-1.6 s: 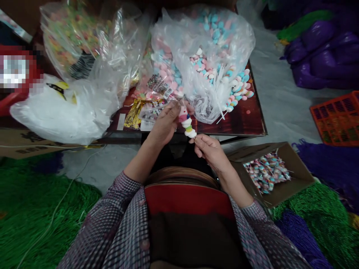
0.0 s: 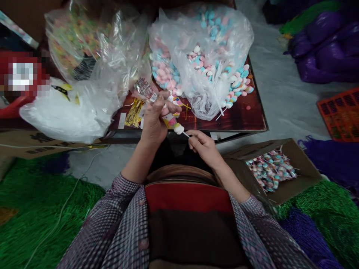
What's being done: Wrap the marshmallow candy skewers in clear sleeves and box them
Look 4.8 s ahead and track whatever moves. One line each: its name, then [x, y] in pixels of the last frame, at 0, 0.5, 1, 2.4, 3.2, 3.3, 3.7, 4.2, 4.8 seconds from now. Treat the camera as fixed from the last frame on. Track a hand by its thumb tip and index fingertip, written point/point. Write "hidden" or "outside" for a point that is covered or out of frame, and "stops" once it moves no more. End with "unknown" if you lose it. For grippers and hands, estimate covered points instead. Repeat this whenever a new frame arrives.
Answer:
pink and white marshmallow skewer: [172, 122] [178, 117] [175, 103] [172, 103] [172, 104] [170, 104] [199, 122] [209, 111] [157, 100]
clear printed sleeve: [154, 99] [165, 98] [169, 91] [170, 102] [172, 104] [170, 104] [200, 121] [210, 109] [157, 99]
left hand: [156, 92]/[171, 96] [172, 98]/[181, 103] [187, 111]/[188, 107] [189, 124]/[183, 132] [189, 111]/[192, 115] [186, 111]/[187, 121] [200, 140]/[193, 151] [198, 125]/[194, 136] [161, 106]/[163, 115]
right hand: [188, 136]/[185, 137] [189, 133]/[189, 142] [190, 128]/[185, 133] [190, 127]/[186, 134] [183, 131]/[182, 139] [181, 132]/[182, 139] [197, 124]/[184, 120] [192, 120]/[194, 116] [188, 116]/[189, 114]

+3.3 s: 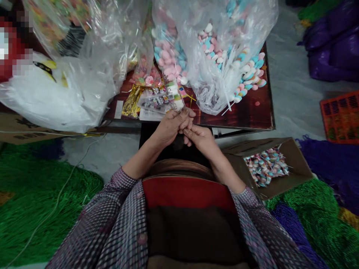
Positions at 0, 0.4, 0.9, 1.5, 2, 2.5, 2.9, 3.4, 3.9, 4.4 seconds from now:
pink and white marshmallow skewer: [174, 94] [208, 118] [218, 105] [159, 89] [153, 87] [153, 87] [173, 88] [178, 89] [189, 95] [192, 96]
clear printed sleeve: [174, 94] [208, 117] [220, 103] [159, 87] [153, 85] [152, 86] [173, 87] [179, 88] [189, 93] [193, 93]
gold twist tie: hidden hidden [190, 102] [190, 102] [191, 100] [193, 97] [171, 103] [172, 105] [174, 111] [185, 113]
left hand: [193, 104]/[192, 115] [208, 139]/[197, 149] [204, 120]/[198, 132] [163, 95]/[165, 106] [159, 95]/[161, 106] [158, 96]/[160, 106] [175, 101]/[173, 108] [176, 99]/[174, 109] [180, 104]/[178, 118] [187, 105]/[184, 121]
right hand: [185, 126]/[185, 135] [207, 121]/[190, 114] [199, 114]/[200, 109] [191, 108]/[192, 106] [196, 101]/[195, 99] [196, 99]/[195, 101] [179, 104]/[181, 105] [179, 109]/[177, 109] [179, 110]/[187, 116] [187, 109]/[191, 115]

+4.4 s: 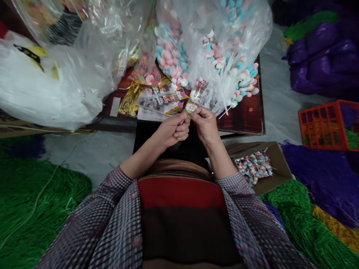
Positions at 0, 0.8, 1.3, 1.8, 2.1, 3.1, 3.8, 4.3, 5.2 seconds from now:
pink and white marshmallow skewer: [194, 98] [195, 94] [183, 95] [201, 99] [201, 108] hidden hidden hidden hidden
clear printed sleeve: [195, 96] [196, 91] [183, 93] [202, 97] [201, 106] hidden hidden hidden hidden
gold twist tie: [189, 114] [191, 110] [193, 115] [200, 119] [217, 122] hidden hidden hidden hidden
left hand: [188, 106]/[185, 123] [192, 102]/[188, 96] [161, 84]/[187, 111] [193, 105]/[197, 101] [205, 130]/[208, 108] [195, 121]/[203, 118] [174, 93]/[168, 99] [172, 86]/[170, 90] [187, 92]/[179, 98]
right hand: [188, 110]/[191, 117] [189, 113]/[186, 118] [188, 110]/[188, 116] [189, 115]/[190, 122] [198, 121]/[198, 127] [282, 153]/[281, 159] [199, 115]/[195, 113] [192, 100]/[187, 99] [194, 89]/[192, 93]

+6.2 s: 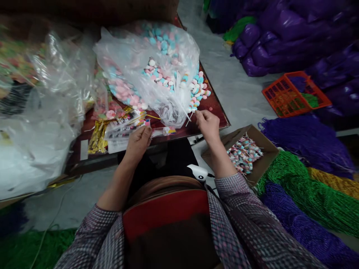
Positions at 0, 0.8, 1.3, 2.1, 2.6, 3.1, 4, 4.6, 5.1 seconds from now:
clear printed sleeve: [157, 131] [152, 126] [157, 127] [152, 128] [152, 128] [152, 129] [146, 126] [146, 133] [149, 133]
blue, pink and orange marshmallow skewer: hidden [205, 107] [207, 106] [212, 96] [212, 94] [209, 91] [218, 93] [191, 120] [179, 123]
left hand: [153, 126]/[148, 139] [144, 125]/[146, 132] [147, 127]/[149, 134] [144, 127]/[144, 136] [143, 128]/[145, 137] [143, 128]/[145, 137] [138, 126]/[139, 135] [133, 133]/[138, 136] [141, 133]/[144, 134]
right hand: [194, 109]/[192, 119] [211, 118]/[209, 119] [215, 118]/[213, 120] [228, 99]/[225, 99] [227, 87]/[225, 87] [223, 79]/[222, 78] [233, 94]/[230, 96] [201, 124]/[200, 123] [192, 127]/[191, 126]

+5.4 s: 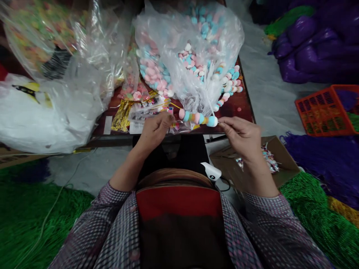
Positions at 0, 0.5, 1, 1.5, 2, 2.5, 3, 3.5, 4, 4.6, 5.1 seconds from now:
clear printed sleeve: [179, 126] [178, 124] [188, 138] [187, 131] [190, 130] [187, 130] [187, 125] [175, 124] [179, 125] [179, 124] [168, 116]
blue, pink and orange marshmallow skewer: [198, 118] [196, 122] [193, 126] [195, 123] [187, 118] [185, 120] [180, 125] [185, 117] [197, 92] [201, 97] [204, 107]
left hand: [173, 114]/[175, 126] [173, 109]/[169, 120] [174, 122]/[175, 129] [179, 120]/[181, 118] [176, 120]/[179, 109] [176, 121]/[179, 110] [171, 119]/[175, 108] [163, 115]/[165, 104] [167, 118]/[170, 109] [173, 122]/[170, 131] [158, 119]/[159, 118]
right hand: [218, 123]/[213, 123] [220, 125]/[214, 125] [212, 127]/[209, 127] [212, 127]/[208, 128] [207, 129]/[202, 127] [204, 133]/[200, 130] [186, 135]/[186, 142] [188, 130]/[191, 132] [194, 109]/[195, 116] [190, 113]/[195, 125] [211, 126]/[205, 130]

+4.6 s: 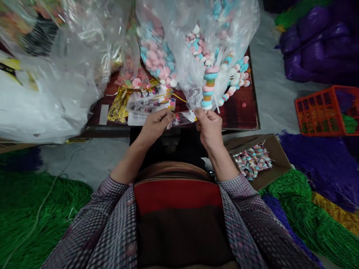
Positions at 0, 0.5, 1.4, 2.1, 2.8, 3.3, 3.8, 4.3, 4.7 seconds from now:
clear printed sleeve: [183, 117] [171, 107] [182, 123] [180, 119] [175, 113] [176, 116] [175, 109] [150, 77] [154, 78]
blue, pink and orange marshmallow skewer: [209, 88] [212, 99] [187, 91] [196, 89] [207, 119] [206, 120] [198, 119] [184, 112] [182, 114]
left hand: [176, 114]/[172, 124] [160, 111]/[160, 110] [172, 122]/[174, 124] [173, 112]/[173, 116] [168, 108]/[166, 112] [170, 109]/[169, 113] [159, 90]/[173, 100] [160, 82]/[180, 79] [172, 92]/[184, 95]
right hand: [196, 106]/[198, 119] [217, 121]/[210, 124] [194, 118]/[192, 117] [197, 112]/[195, 112] [229, 132]/[217, 131] [234, 127]/[228, 126] [215, 129]/[213, 129] [200, 127]/[197, 126] [194, 128]/[192, 126]

